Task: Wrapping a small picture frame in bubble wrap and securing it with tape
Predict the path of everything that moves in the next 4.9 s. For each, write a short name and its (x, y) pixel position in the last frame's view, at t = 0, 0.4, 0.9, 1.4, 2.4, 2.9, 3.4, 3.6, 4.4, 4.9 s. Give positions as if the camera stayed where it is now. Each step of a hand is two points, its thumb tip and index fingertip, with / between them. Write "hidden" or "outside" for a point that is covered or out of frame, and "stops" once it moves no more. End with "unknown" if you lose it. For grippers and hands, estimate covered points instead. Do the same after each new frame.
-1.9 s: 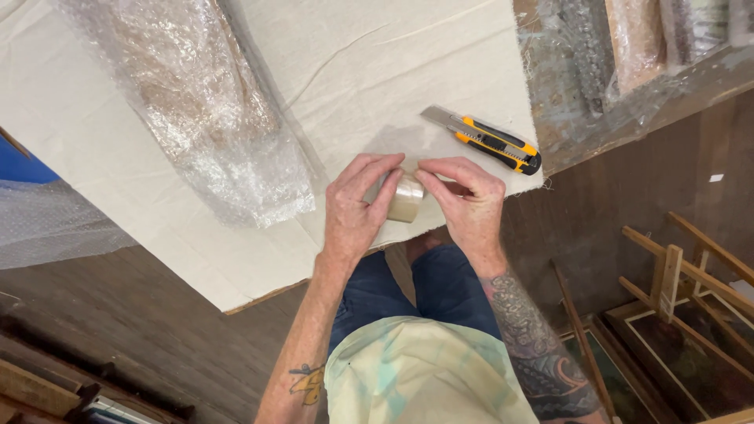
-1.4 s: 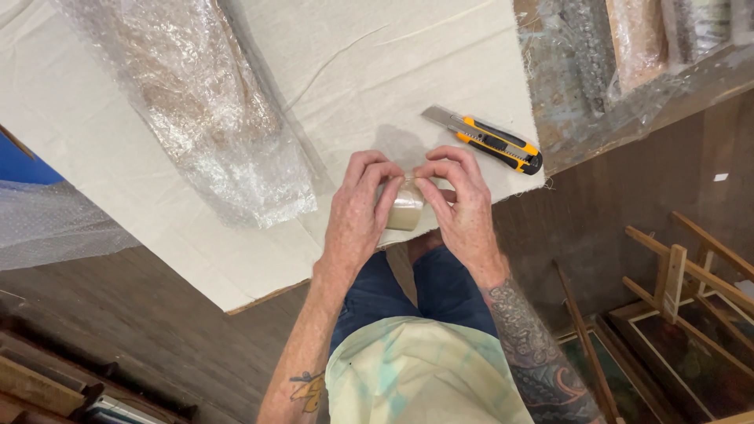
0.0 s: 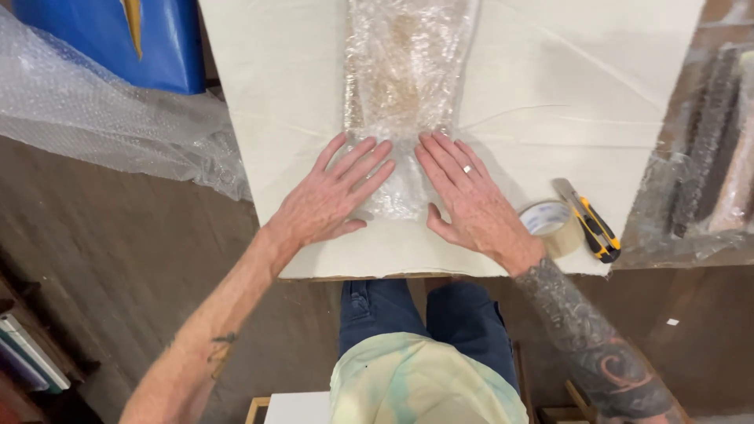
small picture frame in bubble wrap: (405, 73) (402, 62) (411, 66) (415, 74) (422, 58) (422, 61) (418, 64) stops
left hand: (361, 223)/(397, 165) (362, 191)/(390, 159) (377, 166)/(390, 159) (378, 159)/(388, 147) (381, 188)/(403, 107) (372, 131)/(383, 123) (376, 114)/(383, 107) (376, 115)/(380, 106) (386, 191)/(410, 111) (371, 167)/(392, 106)
right hand: (433, 203)/(415, 151) (416, 169)/(395, 141) (387, 196)/(395, 150) (405, 198)/(405, 151) (418, 143)/(416, 121) (424, 131)/(423, 102) (432, 120)/(435, 101) (427, 123)/(428, 117) (442, 112)/(436, 102) (463, 197)/(477, 147)

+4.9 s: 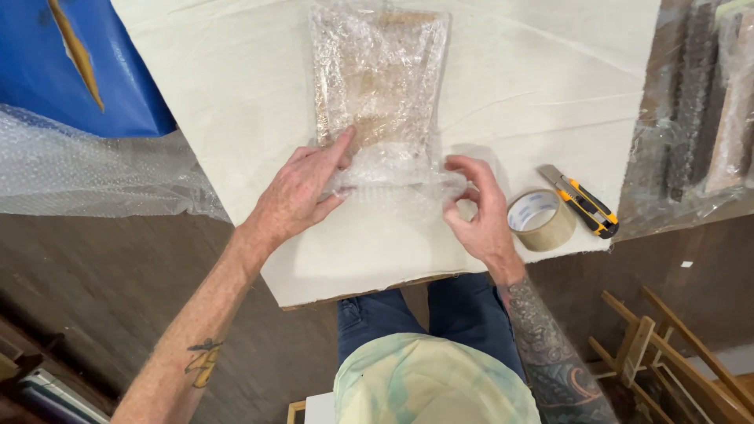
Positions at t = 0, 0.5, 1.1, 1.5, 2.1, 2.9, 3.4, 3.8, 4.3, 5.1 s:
small picture frame in bubble wrap: (378, 92) (379, 94) (387, 94) (387, 96) (390, 98) (394, 86) (399, 85) (403, 83) (417, 84) (419, 93)
left hand: (350, 193)/(358, 133) (347, 213)/(368, 210) (354, 206)/(373, 190) (356, 187)/(372, 168) (359, 144)/(356, 139) (386, 172)/(365, 162) (413, 162)/(355, 126) (414, 160)/(356, 123) (416, 176)/(368, 128) (423, 157)/(371, 120)
right hand: (447, 207)/(452, 157) (426, 183)/(430, 173) (411, 220)/(389, 189) (410, 200)/(389, 187) (391, 161)/(396, 132) (396, 149)/(402, 143) (396, 141)/(418, 133) (394, 137)/(413, 131) (410, 138)/(423, 113) (689, 236)/(696, 225)

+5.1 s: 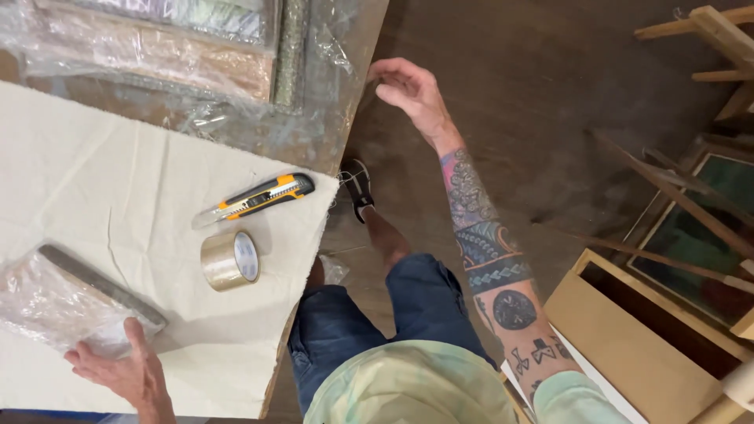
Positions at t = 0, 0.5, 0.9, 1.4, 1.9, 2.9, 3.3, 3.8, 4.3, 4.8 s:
small picture frame in bubble wrap: (73, 304) (80, 326) (62, 303) (45, 329) (49, 326) (61, 311) (61, 313) (59, 314) (53, 319) (50, 311)
strip of clear tape: (370, 82) (368, 140) (58, 345) (57, 372) (73, 346) (90, 317) hidden hidden hidden hidden
left hand: (130, 320)/(78, 345) (146, 330)/(81, 357) (141, 307)/(69, 340) (132, 320)/(59, 372) (134, 314)/(59, 368) (137, 309)/(72, 344) (125, 312)/(69, 345) (111, 320)/(73, 344) (115, 331)/(72, 346) (118, 341)/(84, 332)
right hand: (377, 90)/(371, 74) (364, 125)/(364, 121) (43, 350)/(23, 335) (57, 378)/(30, 369) (70, 349)/(47, 345) (103, 313)/(69, 320) (93, 308)/(76, 328) (112, 310)/(62, 340) (111, 312)/(99, 326) (139, 311)/(109, 334)

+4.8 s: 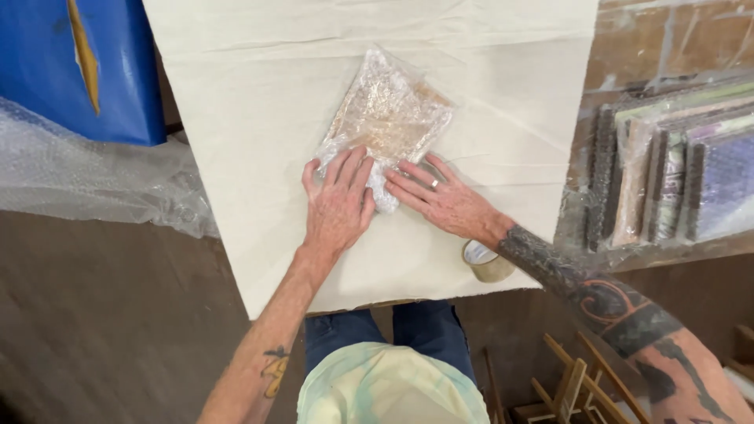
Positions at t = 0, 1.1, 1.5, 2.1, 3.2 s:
small picture frame in bubble wrap: (383, 124) (640, 201) outside outside outside
left hand: (370, 193)/(371, 161) (564, 172)/(539, 149) (713, 206)/(686, 184) (571, 337)/(561, 317) outside/(421, 406)
right hand: (417, 205)/(386, 188) (676, 238)/(706, 211) outside (687, 289)/(692, 280) (533, 269)/(544, 248)

